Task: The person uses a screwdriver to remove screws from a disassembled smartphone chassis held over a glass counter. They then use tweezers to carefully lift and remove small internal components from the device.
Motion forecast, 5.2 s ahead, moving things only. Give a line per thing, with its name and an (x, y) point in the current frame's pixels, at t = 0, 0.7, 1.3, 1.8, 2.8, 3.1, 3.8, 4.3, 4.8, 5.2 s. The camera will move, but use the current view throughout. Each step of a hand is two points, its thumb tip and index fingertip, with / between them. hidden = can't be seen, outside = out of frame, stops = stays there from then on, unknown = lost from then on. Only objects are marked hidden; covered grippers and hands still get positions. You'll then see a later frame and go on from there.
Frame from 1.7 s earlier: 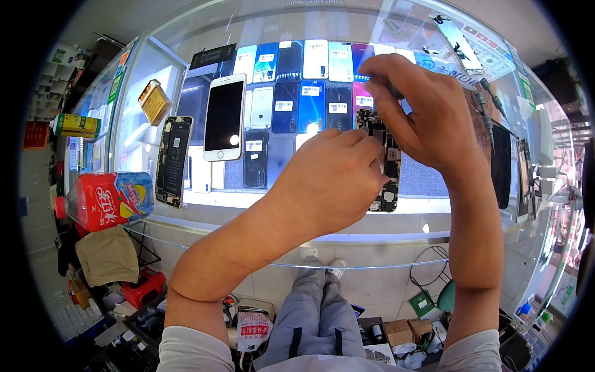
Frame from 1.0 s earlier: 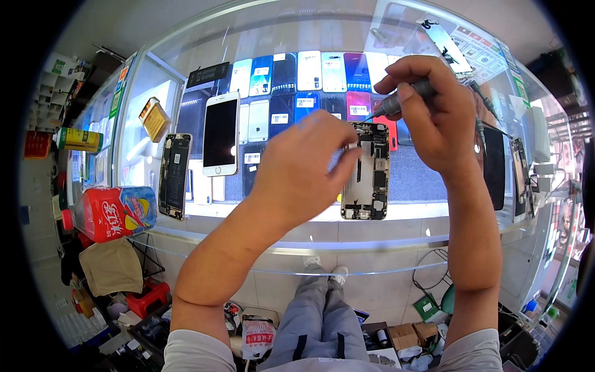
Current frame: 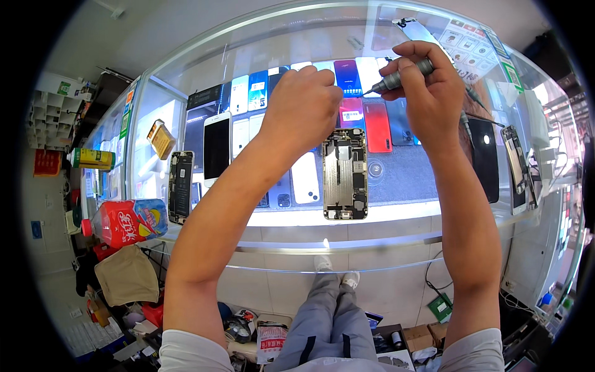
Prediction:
left hand: (333, 100)/(333, 100) (333, 194)/(341, 179) (339, 204)/(343, 188) (337, 207)/(341, 190) (341, 204)/(341, 192) (342, 204)/(339, 194) stops
right hand: (402, 59)/(393, 49) (351, 138)/(347, 135) (346, 136)/(348, 134) (354, 133)/(352, 129) (351, 159)/(346, 141) (342, 139)/(347, 137) (350, 151)/(343, 141) (342, 138)/(347, 136) (350, 143)/(346, 139) (348, 146)/(342, 140)

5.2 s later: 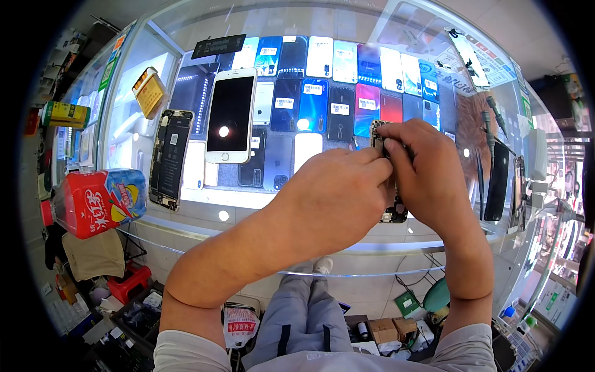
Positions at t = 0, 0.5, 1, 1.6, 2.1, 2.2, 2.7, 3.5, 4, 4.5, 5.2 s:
grey-handled precision screwdriver: hidden hidden hidden (431, 168) (378, 159) (364, 157) (397, 215) (399, 215) stops
black tweezers: (480, 175) (480, 175) (480, 175) (480, 175) (480, 175) (480, 175) (466, 177) (435, 182) (421, 178) (436, 118) (431, 122)
small black phone component: hidden hidden hidden hidden hidden hidden hidden hidden (391, 146) (403, 80) (395, 84)
left hand: (375, 206)/(372, 195) (375, 207)/(370, 198) (371, 208)/(373, 193) (369, 203)/(375, 188) (377, 166)/(377, 117) (370, 156)/(373, 119) (375, 208)/(392, 203) (375, 211)/(375, 206) stops
right hand: (394, 142)/(385, 133) (393, 127)/(385, 129) (417, 131)/(402, 125) (405, 139)/(381, 134) (385, 135)/(370, 99) (382, 131)/(375, 92) (472, 176)/(471, 144) (406, 159)/(412, 142) (394, 156)/(404, 145) (409, 108)/(415, 94) (408, 105)/(404, 89)

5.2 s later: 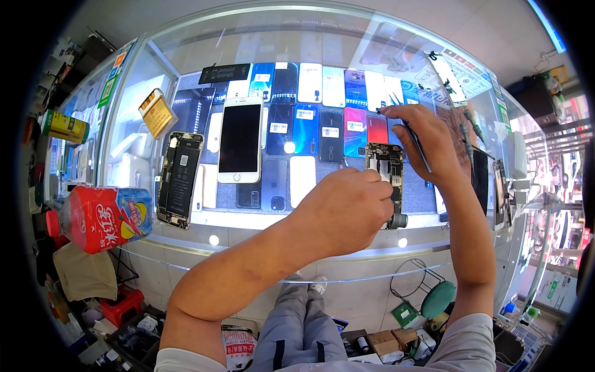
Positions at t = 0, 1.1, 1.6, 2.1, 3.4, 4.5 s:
grey-handled precision screwdriver: (395, 221) (393, 213) (403, 201) (438, 153) (409, 136) (409, 127)
left hand: (372, 219)/(371, 217) (367, 211)/(377, 204) (387, 211)/(396, 189) (394, 204)/(382, 204) (382, 217)/(379, 209) (385, 211)/(382, 203)
right hand: (394, 126)/(390, 112) (457, 171)/(442, 150) (399, 201)/(407, 182) (446, 123)/(442, 104) (395, 124)/(393, 111) (395, 121)/(397, 104)

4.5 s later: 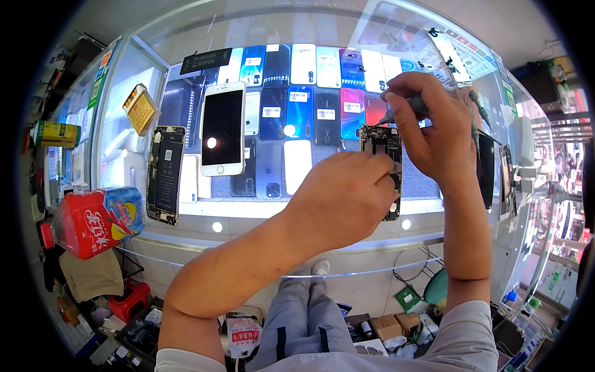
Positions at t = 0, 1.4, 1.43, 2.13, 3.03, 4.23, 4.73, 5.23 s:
grey-handled precision screwdriver: (409, 108) (436, 99) (434, 99) hidden (461, 341) (453, 358) (433, 369) (410, 352)
dark silver knurled screwdriver: hidden hidden hidden hidden hidden hidden (493, 346) (465, 325)
left hand: (384, 200)/(380, 192) (357, 96)/(358, 93) (353, 96)/(355, 93) (395, 189)/(404, 155) (456, 346)/(448, 348) (452, 362)/(450, 357) (436, 371)/(448, 361) (405, 353)/(416, 347)
right hand: (392, 101)/(395, 82) (437, 82)/(439, 75) (429, 81)/(432, 75) (424, 211)/(422, 194) (454, 363)/(458, 357) outside (502, 343)/(504, 338) (462, 326)/(481, 291)

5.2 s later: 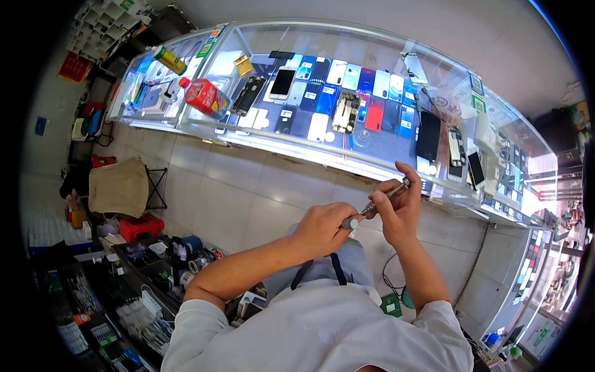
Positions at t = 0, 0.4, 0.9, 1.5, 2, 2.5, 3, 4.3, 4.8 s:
grey-handled precision screwdriver: (349, 224) (350, 152) hidden hidden hidden hidden hidden (339, 103) (328, 88)
dark silver knurled screwdriver: (386, 197) (411, 102) (376, 91) (371, 91) (366, 92) (363, 90) (365, 89) (372, 87) (382, 85)
left hand: (345, 225)/(353, 218) (351, 145)/(351, 141) (345, 133)/(354, 119) (343, 133)/(351, 120) (343, 133)/(351, 119) (343, 132)/(352, 121) (341, 130)/(351, 119) (346, 101)/(346, 94) (329, 88)/(330, 83)
right hand: (381, 192)/(392, 168) (403, 95)/(417, 81) (369, 87)/(375, 77) (365, 88)/(368, 78) (368, 95)/(364, 80) (361, 92)/(359, 78) (361, 95)/(361, 78) (372, 84)/(379, 72) (384, 78)/(391, 71)

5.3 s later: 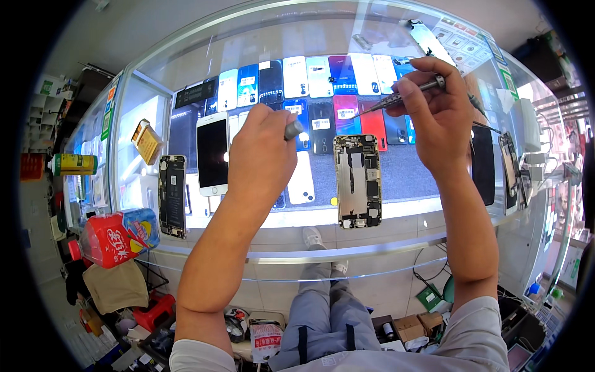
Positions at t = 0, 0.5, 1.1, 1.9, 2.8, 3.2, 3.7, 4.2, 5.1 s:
grey-handled precision screwdriver: (293, 130) (331, 177) (386, 120) (397, 124) (385, 128) (387, 121) (383, 124) (408, 121) (404, 113)
dark silver knurled screwdriver: (403, 96) (365, 149) (321, 177) (373, 224) (375, 224) (378, 222) (378, 221) (355, 189) (284, 113)
left hand: (287, 129)/(289, 115) (332, 174)/(305, 85) (334, 172)/(309, 154) (355, 208)/(361, 179) (354, 211)/(359, 179) (357, 207)/(361, 180) (356, 205)/(360, 179) (341, 177)/(350, 152) (285, 119)/(286, 106)
right hand: (401, 85)/(407, 63) (325, 166)/(326, 117) (431, 83)/(407, 82) (386, 106)/(384, 94) (371, 119)/(364, 104) (373, 127)/(369, 104) (365, 122)/(366, 103) (408, 104)/(406, 92) (412, 92)/(405, 83)

